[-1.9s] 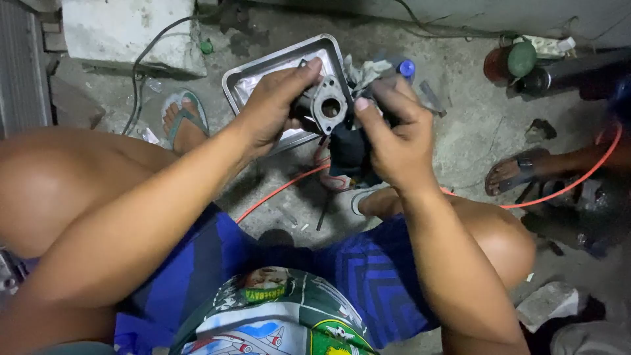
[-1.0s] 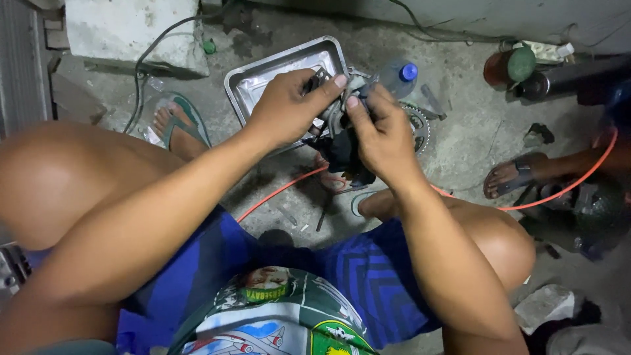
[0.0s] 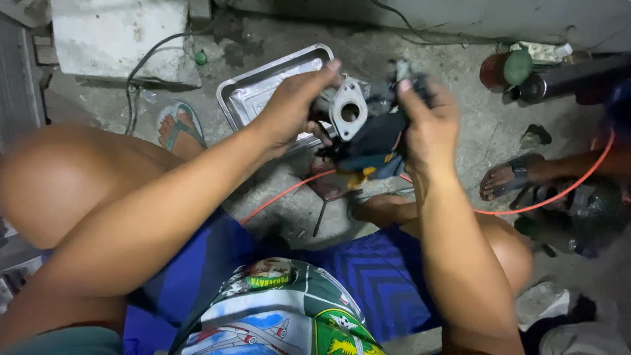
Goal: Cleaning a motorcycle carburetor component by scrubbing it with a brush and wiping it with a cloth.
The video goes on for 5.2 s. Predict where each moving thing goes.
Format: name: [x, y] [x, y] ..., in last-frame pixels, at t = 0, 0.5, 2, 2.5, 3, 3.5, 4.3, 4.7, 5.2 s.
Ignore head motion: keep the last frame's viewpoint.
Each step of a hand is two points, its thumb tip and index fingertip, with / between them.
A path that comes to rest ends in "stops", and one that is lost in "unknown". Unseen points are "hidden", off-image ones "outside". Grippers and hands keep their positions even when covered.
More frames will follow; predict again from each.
metal carburetor body: [341, 106] [302, 96] [282, 202] [283, 173] [269, 186] [280, 179] [287, 176] [288, 176] [267, 162]
dark rag with orange patches: [377, 138] [394, 161] [297, 219] [297, 204] [312, 197] [299, 213] stops
left hand: [336, 66]/[345, 89] [279, 54]/[320, 62] [257, 186]/[285, 178] [265, 154]/[287, 153] [256, 160]/[284, 162] [260, 155]/[276, 160] [280, 158]/[292, 153] [280, 161]/[292, 158] [249, 147]/[260, 153]
right hand: [402, 84]/[401, 78] [431, 97]/[426, 108] [315, 172]/[311, 174] [297, 161]/[299, 164] [348, 162]/[334, 171] [315, 179]/[319, 176] [285, 178]/[295, 168] [288, 175]/[299, 164] [293, 192]/[300, 180]

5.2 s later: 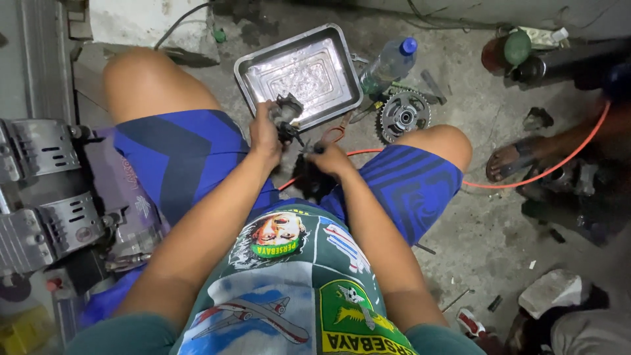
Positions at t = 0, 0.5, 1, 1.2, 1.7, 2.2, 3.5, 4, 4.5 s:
paintbrush with yellow band and red-tipped handle: hidden hidden hidden hidden hidden hidden hidden [520, 150] [331, 127]
right hand: [307, 157]/[314, 149] [481, 146]/[487, 149] [482, 216]/[477, 213] [487, 219]/[482, 212] [546, 218]/[535, 208] [581, 221]/[570, 206] [559, 213]/[561, 214] [522, 147]/[483, 144] [342, 143]/[341, 132]

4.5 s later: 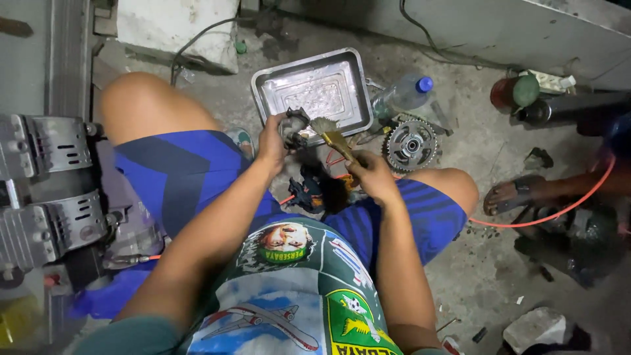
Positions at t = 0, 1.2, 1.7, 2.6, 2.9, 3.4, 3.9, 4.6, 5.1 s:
metal carburetor body: [294, 129] [297, 125] [295, 119] [294, 118] [301, 117] [299, 119] [300, 118] [298, 115] [305, 123]
paintbrush with yellow band and red-tipped handle: [341, 147] [324, 128] [329, 131] [340, 129] [358, 115] [336, 125] [332, 130] [339, 136] [336, 144]
left hand: [278, 113]/[286, 118] [286, 109]/[293, 113] [279, 109]/[283, 103] [282, 108]/[287, 102] [292, 108]/[288, 102] [304, 122]/[291, 107] [303, 130]/[291, 104] [300, 125]/[288, 99] [307, 135]/[301, 105]
right hand: [350, 165]/[350, 153] [332, 143]/[336, 132] [344, 142]/[348, 135] [348, 139]/[353, 132] [365, 132]/[375, 125] [345, 135]/[348, 131] [342, 137]/[342, 136] [355, 136]/[361, 135] [337, 140]/[340, 140]

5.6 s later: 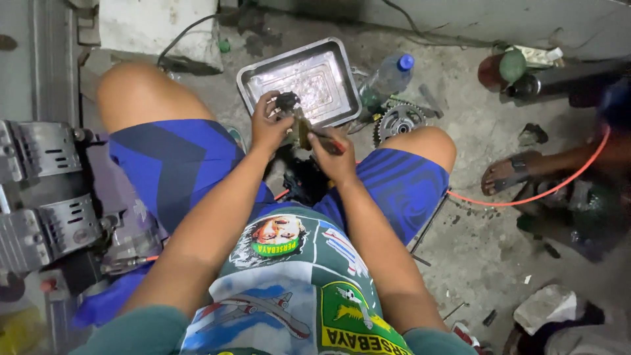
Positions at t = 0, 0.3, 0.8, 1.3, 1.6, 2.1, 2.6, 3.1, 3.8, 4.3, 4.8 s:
metal carburetor body: [284, 106] [273, 101] [271, 101] [275, 105] [280, 106] [279, 103] [280, 102] [279, 100] [280, 99] [281, 103] [282, 107]
paintbrush with yellow band and red-tipped handle: [315, 135] [304, 129] [301, 124] [306, 122] [310, 124] [311, 121] [311, 123] [314, 123] [319, 124] [321, 121] [313, 122]
left hand: [290, 120]/[277, 91] [278, 106]/[262, 93] [264, 96]/[260, 99] [270, 94]/[271, 100] [271, 92]/[276, 101] [272, 92]/[275, 99] [274, 93]/[272, 98] [288, 102]/[274, 93] [284, 99]/[271, 90] [275, 95]/[278, 100] [274, 95]/[277, 101]
right hand: [309, 134]/[313, 131] [303, 143]/[304, 131] [299, 142]/[300, 129] [303, 140]/[305, 129] [304, 140]/[305, 127] [309, 135]/[311, 124] [307, 137]/[308, 125] [308, 133]/[311, 121] [314, 129]/[316, 118] [317, 128]/[321, 117] [311, 129]/[315, 119]

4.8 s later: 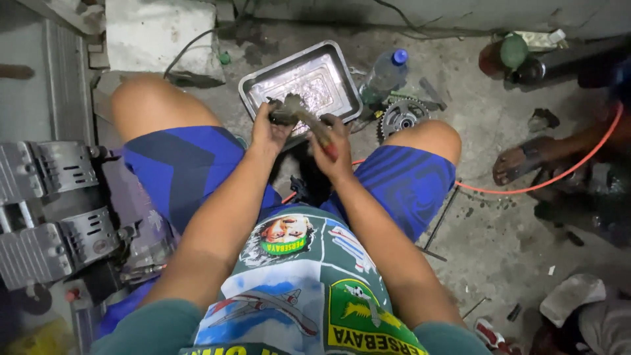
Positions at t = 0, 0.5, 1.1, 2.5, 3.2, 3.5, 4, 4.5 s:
left hand: [273, 102]/[277, 108] [275, 104]/[278, 108] [274, 105]/[276, 108] [271, 100]/[274, 103] [281, 102]/[276, 99] [283, 103]/[273, 101] stops
right hand: [310, 131]/[313, 120] [317, 125]/[321, 115] [316, 125]/[319, 114] [318, 126]/[321, 117] [310, 130]/[313, 119] [307, 135]/[308, 124] [310, 135]/[310, 125] [319, 125]/[329, 116]

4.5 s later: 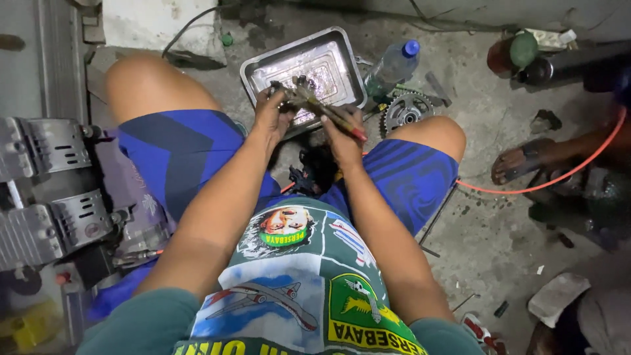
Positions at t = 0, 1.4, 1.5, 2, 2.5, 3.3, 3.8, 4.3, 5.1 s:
paintbrush with yellow band and red-tipped handle: [327, 112] [333, 116] [338, 113] [342, 115] [336, 116] [334, 106] [350, 107] [345, 108] [329, 113]
left hand: [288, 96]/[274, 89] [295, 101]/[283, 90] [294, 102]/[282, 91] [294, 101]/[280, 88] [293, 101]/[283, 89] [287, 94]/[290, 93] stops
right hand: [323, 117]/[334, 108] [327, 115]/[345, 108] [332, 113]/[351, 106] [330, 113]/[345, 106] [329, 110]/[342, 106] [327, 106]/[343, 102] [336, 104]/[354, 104] [335, 102]/[352, 104] [324, 112]/[339, 103]

